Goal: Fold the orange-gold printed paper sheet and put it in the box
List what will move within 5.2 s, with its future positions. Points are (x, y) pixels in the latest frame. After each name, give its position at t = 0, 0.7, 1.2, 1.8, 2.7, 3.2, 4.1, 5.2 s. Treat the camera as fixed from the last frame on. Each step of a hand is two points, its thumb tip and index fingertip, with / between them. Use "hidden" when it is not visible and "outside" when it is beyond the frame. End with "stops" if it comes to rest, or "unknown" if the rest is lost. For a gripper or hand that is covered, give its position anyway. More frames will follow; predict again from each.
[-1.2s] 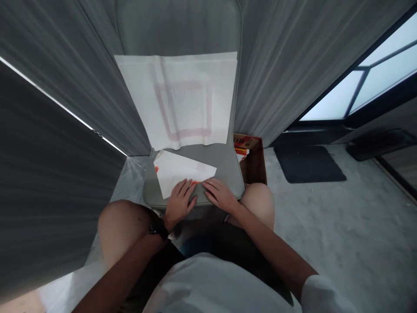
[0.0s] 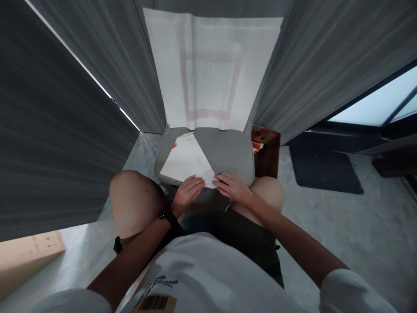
left hand: (201, 189)/(206, 186) (197, 181)/(198, 184) (197, 179)/(194, 186) (197, 178)/(194, 185) (199, 190)/(208, 181) (201, 194)/(206, 179) (195, 197)/(203, 183) (199, 192)/(201, 196)
right hand: (217, 187)/(211, 184) (208, 173)/(210, 178) (209, 173)/(213, 179) (209, 173)/(213, 179) (209, 173)/(211, 175) (212, 175)/(213, 172) (212, 176)/(216, 165) (212, 176)/(216, 166)

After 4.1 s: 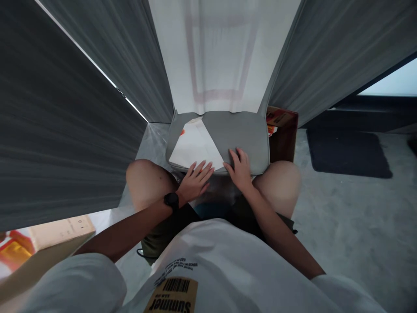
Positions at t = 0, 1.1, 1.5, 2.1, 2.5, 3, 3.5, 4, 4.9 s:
folded white paper sheet with orange print: (195, 146) (196, 148) (196, 148) (194, 150) (193, 152) (197, 154) (208, 148) stops
left hand: (208, 184)/(215, 170) (212, 179)/(213, 183) (215, 168)/(216, 175) (212, 172)/(217, 179) (212, 173)/(220, 176) (214, 165)/(218, 176) (237, 159)/(236, 163) (237, 159)/(235, 158) (240, 159)/(241, 154)
right hand: (224, 163)/(228, 151) (224, 163)/(227, 153) (223, 164)/(227, 153) (223, 164)/(227, 153) (223, 164)/(227, 153) (236, 163)/(235, 160) (240, 155)/(247, 151) (237, 155)/(242, 150) (244, 158)/(243, 153)

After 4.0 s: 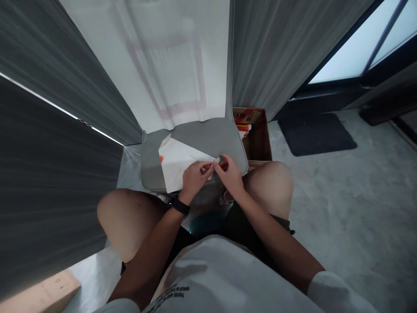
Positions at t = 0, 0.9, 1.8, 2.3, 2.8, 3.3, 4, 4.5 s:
folded white paper sheet with orange print: (182, 163) (183, 164) (197, 167) stops
left hand: (214, 167)/(213, 166) (217, 166)/(218, 161) (225, 169)/(219, 151) (226, 157)/(226, 146) (224, 158)/(230, 154) (224, 163)/(230, 155) (220, 172)/(223, 158) (217, 164)/(220, 154)
right hand: (213, 162)/(219, 155) (221, 164)/(221, 158) (229, 156)/(226, 154) (227, 158)/(223, 153) (232, 156)/(230, 150) (232, 159)/(225, 153) (231, 168)/(230, 154) (231, 166)/(231, 155)

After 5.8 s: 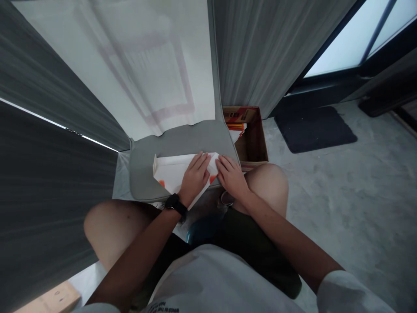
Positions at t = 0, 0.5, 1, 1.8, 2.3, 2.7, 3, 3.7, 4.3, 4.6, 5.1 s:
left hand: (206, 170)/(214, 158) (216, 172)/(218, 159) (215, 168)/(218, 154) (216, 166)/(219, 153) (218, 170)/(220, 156) (215, 167)/(219, 155) stops
right hand: (219, 171)/(213, 161) (220, 173)/(220, 161) (222, 174)/(221, 162) (221, 172)/(223, 161) (222, 171)/(222, 160) (221, 171)/(222, 160) (221, 170)/(222, 161) (221, 171)/(222, 160) (231, 163)/(229, 160) (220, 169)/(222, 159) (219, 172)/(227, 159)

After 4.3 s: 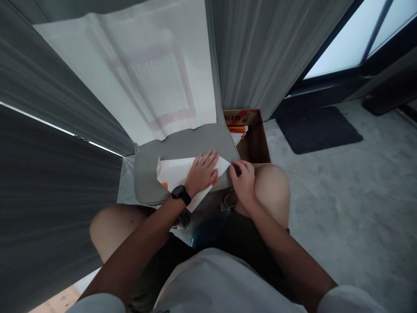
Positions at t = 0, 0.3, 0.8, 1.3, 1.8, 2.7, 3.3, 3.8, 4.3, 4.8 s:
folded white paper sheet with orange print: (190, 177) (190, 177) (190, 177) (190, 178) (193, 177) (196, 171) (196, 173) (197, 173) (197, 170) (195, 169)
left hand: (216, 170)/(220, 156) (217, 170)/(220, 156) (216, 169)/(220, 156) (148, 176)/(132, 169) (163, 178)/(155, 175) (166, 182)/(159, 169) (161, 180)/(159, 168) (157, 176)/(161, 169) (161, 178)/(164, 171) (159, 182)/(167, 169)
right hand: (233, 165)/(231, 162) (222, 171)/(224, 161) (221, 174)/(230, 161) (222, 193)/(217, 181) (199, 201)/(195, 187) (168, 183)/(163, 178) (166, 179)/(164, 175) (167, 177)/(162, 172) (169, 174)/(164, 170) (167, 177)/(164, 173)

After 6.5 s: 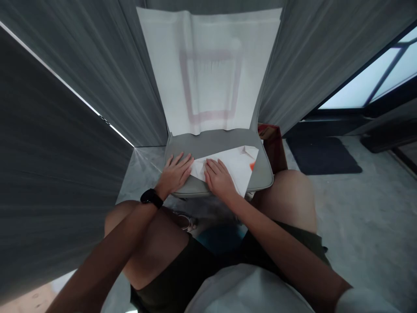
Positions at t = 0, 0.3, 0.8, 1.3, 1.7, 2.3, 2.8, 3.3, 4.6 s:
folded white paper sheet with orange print: (229, 167) (227, 170) (229, 168) (233, 163) (242, 159) (242, 163) (243, 169) (245, 165) (221, 179)
left hand: (190, 169)/(194, 159) (186, 159)/(188, 156) (193, 164)/(195, 157) (201, 175)/(201, 164) (213, 186)/(215, 175) (216, 196)/(221, 182) (214, 196)/(223, 191) (220, 188)/(223, 184) (176, 188)/(181, 188)
right hand: (206, 173)/(201, 166) (223, 206)/(216, 199) (236, 189)/(234, 193) unknown

